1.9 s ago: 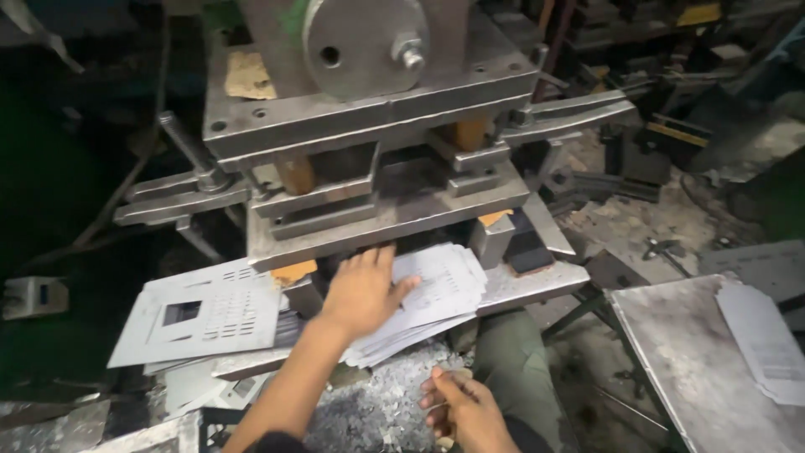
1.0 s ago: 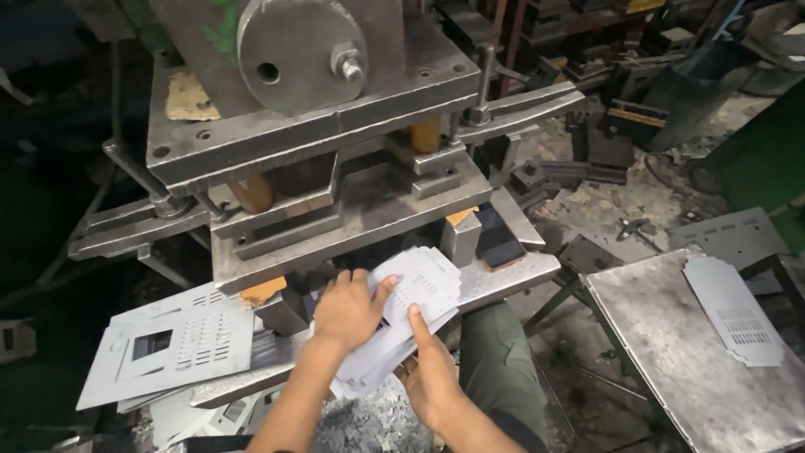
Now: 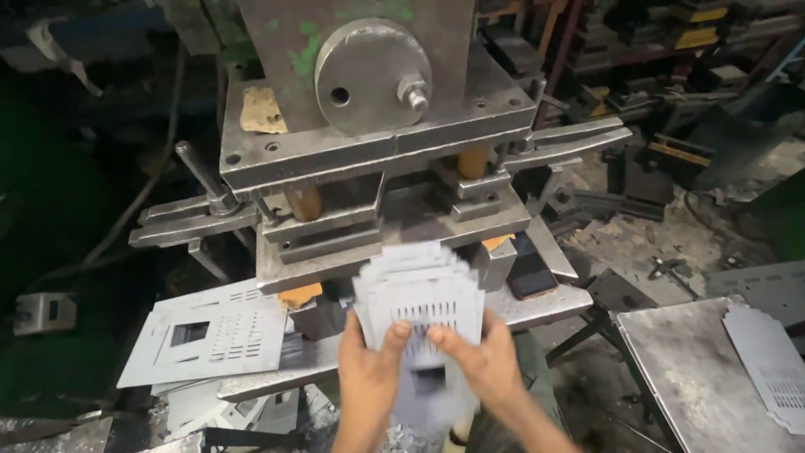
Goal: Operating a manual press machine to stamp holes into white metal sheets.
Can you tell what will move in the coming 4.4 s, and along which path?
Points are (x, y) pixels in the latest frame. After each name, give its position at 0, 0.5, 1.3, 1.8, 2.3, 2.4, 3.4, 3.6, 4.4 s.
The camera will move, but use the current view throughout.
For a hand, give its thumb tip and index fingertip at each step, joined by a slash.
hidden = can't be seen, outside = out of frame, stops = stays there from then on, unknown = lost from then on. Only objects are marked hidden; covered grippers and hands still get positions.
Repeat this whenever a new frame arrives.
stack of white slotted metal sheets: (421, 330) (406, 278) (424, 276) (424, 277) (428, 277) (426, 275) (435, 273) (436, 287) (420, 263)
left hand: (406, 322)/(389, 299) (405, 316)/(369, 281) (426, 331)/(390, 273) (432, 311)/(389, 267) (429, 308)/(395, 276) (419, 305)/(379, 274) (443, 325)/(402, 270) (442, 326)/(396, 275) (428, 320)/(391, 270)
right hand: (436, 335)/(439, 315) (420, 310)/(430, 258) (451, 321)/(440, 284) (434, 312)/(427, 275) (443, 293)/(440, 259) (454, 285)/(445, 253) (468, 312)/(445, 272) (468, 316)/(445, 273) (455, 302)/(448, 269)

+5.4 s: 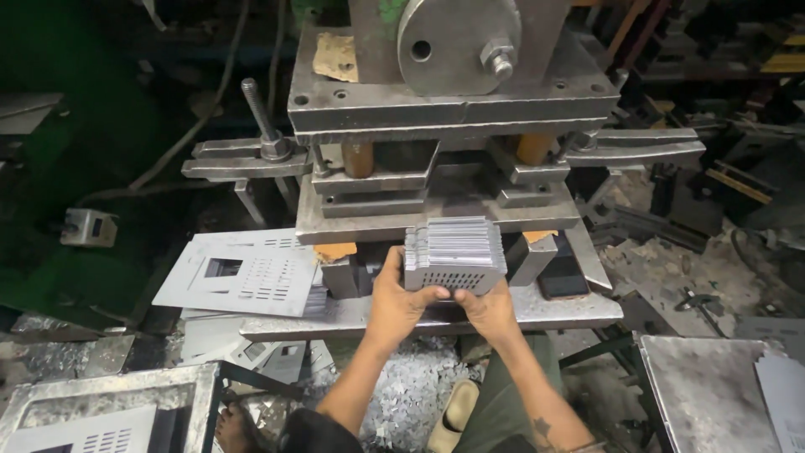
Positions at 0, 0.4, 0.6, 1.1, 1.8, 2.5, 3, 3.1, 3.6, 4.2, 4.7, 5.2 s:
stack of white slotted metal sheets: (453, 257) (454, 294) (439, 329) (437, 309) (439, 303) (438, 301) (440, 300) (439, 303) (434, 304) (523, 373) outside (692, 407)
left hand: (451, 289)/(423, 258) (448, 325)/(425, 301) (433, 323)/(422, 355) (411, 299)/(422, 319) (411, 238)/(410, 246) (417, 320)/(395, 286) (447, 378)/(449, 342) (447, 380)/(452, 344) (409, 317)/(379, 316) (500, 371)/(495, 386) (622, 442)/(585, 448) (566, 398)/(559, 404)
right hand: (456, 294)/(459, 263) (452, 329)/(462, 320) (449, 335)/(453, 367) (452, 298)/(450, 334) (465, 239)/(439, 250) (513, 311)/(498, 301) (495, 362)/(471, 362) (496, 356)/(472, 359) (451, 295)/(434, 309) (535, 386)/(514, 391) outside (681, 410)/(645, 418)

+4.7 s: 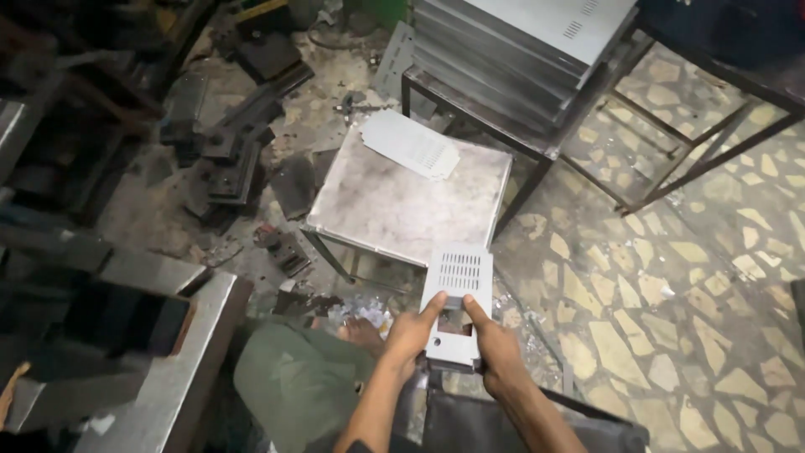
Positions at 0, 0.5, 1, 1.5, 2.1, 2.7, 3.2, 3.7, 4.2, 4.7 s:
stack of white slotted metal sheets: (457, 306) (461, 222) (434, 195) (434, 184) (410, 206) stops
white slotted metal sheet: outside outside outside outside outside outside outside (199, 268) (121, 323) (110, 400)
left hand: (440, 301)/(437, 322) (387, 320)/(395, 322) (397, 366)/(395, 347) (395, 372)/(390, 348) (378, 382)/(372, 356) (364, 361)/(361, 342) (296, 364)/(307, 356) (133, 263)/(156, 269) (29, 407)/(46, 390) outside
right hand: (469, 301)/(459, 321) (455, 230)/(454, 251) (428, 197)/(428, 237) (423, 191)/(422, 243) (439, 211)/(446, 233) (435, 208)/(432, 210) (469, 319)/(473, 308) (446, 317)/(438, 324) (384, 321)/(377, 330) (252, 399)/(240, 399)

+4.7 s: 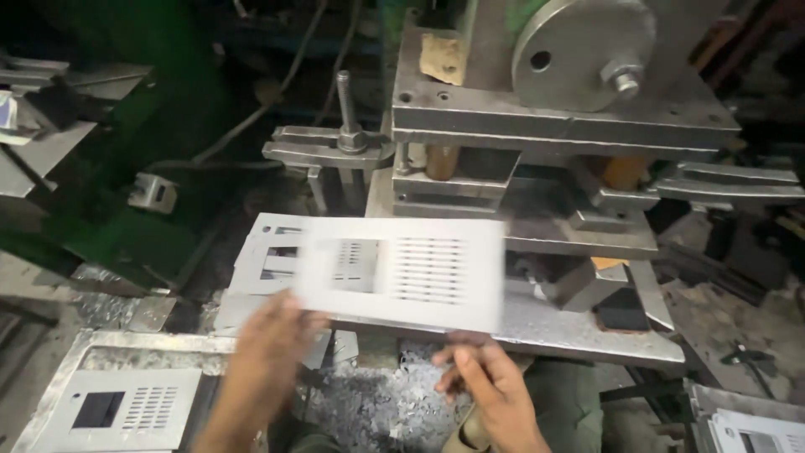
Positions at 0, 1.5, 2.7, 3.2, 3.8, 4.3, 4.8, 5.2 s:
white slotted metal sheet: (400, 272) (439, 170) (441, 308) (460, 367) (457, 401) (451, 397) (454, 400) (492, 363)
left hand: (294, 300)/(315, 291) (171, 360)/(186, 358) (177, 379)/(198, 373) (429, 271)/(384, 262) (504, 305)/(488, 266) (487, 260)/(467, 242) (487, 268)/(466, 246) (434, 306)/(413, 273)
right hand: (463, 357)/(446, 347) (430, 198)/(420, 191) (469, 310)/(458, 303) (474, 369)/(467, 366) (471, 396)/(466, 398) (470, 402)/(463, 398) (460, 430)/(462, 396) (516, 378)/(510, 362)

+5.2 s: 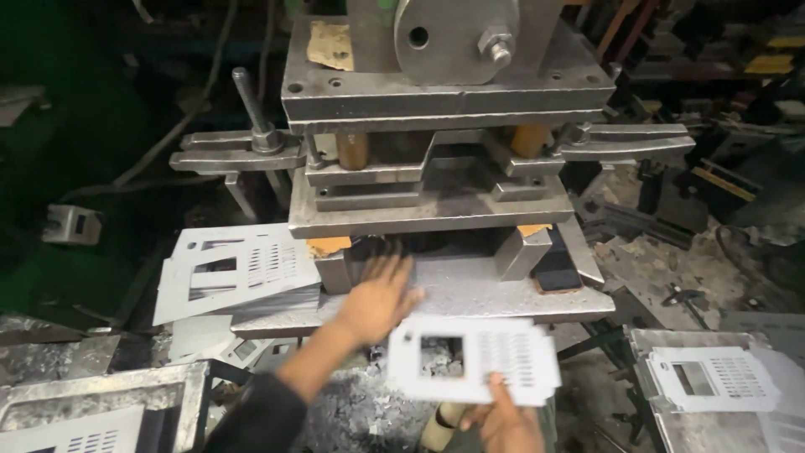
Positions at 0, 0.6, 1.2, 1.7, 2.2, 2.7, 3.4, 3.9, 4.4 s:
white slotted metal sheet: (472, 360) (415, 284) (415, 284) (415, 284) (415, 284) (415, 284) (415, 284) (415, 284) hidden
white slotted metal sheet: (238, 268) (238, 268) (214, 277) (440, 183) (443, 153) (448, 149) (442, 152) (411, 214) (413, 273)
white slotted metal sheet: hidden hidden hidden (224, 257) (224, 257) (224, 257) (189, 268) (147, 288) (352, 261)
left hand: (421, 293)/(405, 256) (111, 343)/(154, 333) (125, 329)/(148, 329) (321, 227)/(361, 226) (260, 328)/(282, 325) (153, 278)/(153, 291) (98, 315)/(115, 319) (42, 361)/(72, 351) (243, 292)/(270, 293)
right hand: (494, 377)/(490, 360) (446, 296)/(427, 310) (412, 327)/(396, 334) (452, 196)/(437, 202) (435, 178)/(424, 166) (437, 179)/(432, 168) (434, 174)/(425, 163) (455, 245)/(453, 250) (437, 330)/(428, 342)

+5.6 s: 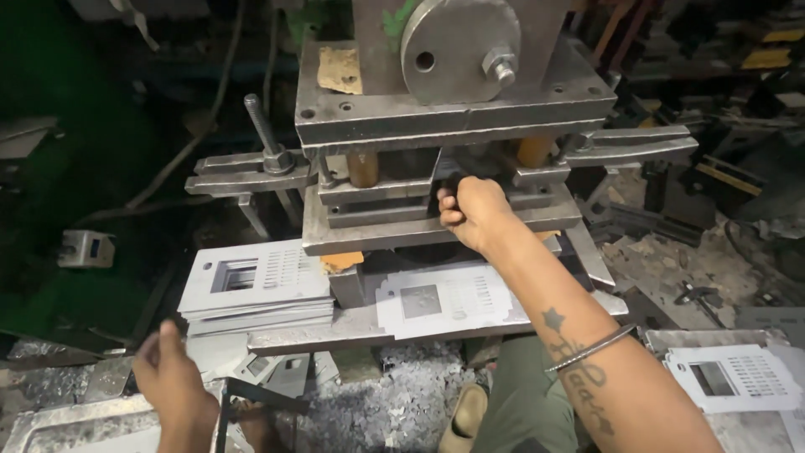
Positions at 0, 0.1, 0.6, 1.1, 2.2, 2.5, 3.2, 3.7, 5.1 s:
white slotted metal sheet: (468, 166) (467, 168) (464, 172) (451, 220) (446, 300) stops
white slotted metal sheet: (254, 274) (254, 274) (224, 287) (192, 327) (470, 157) (471, 162) (470, 164) (470, 170) hidden
white slotted metal sheet: hidden hidden (260, 269) (260, 269) (260, 269) (260, 269) (253, 274) (241, 304) (473, 159)
left hand: (172, 329)/(168, 334) (177, 301)/(171, 309) (150, 333)/(159, 330) (125, 392)/(143, 385) (356, 290)/(376, 280) (269, 346)/(281, 340) (188, 297)/(187, 307) (175, 357)/(173, 359) (353, 284)/(373, 274)
right hand: (458, 194)/(449, 186) (456, 196)/(448, 186) (458, 192)/(446, 182) (483, 238)/(481, 241) (458, 182)/(443, 187) (470, 185)/(459, 179) (454, 192)/(444, 185) (457, 176)/(450, 172) (453, 179)/(440, 188)

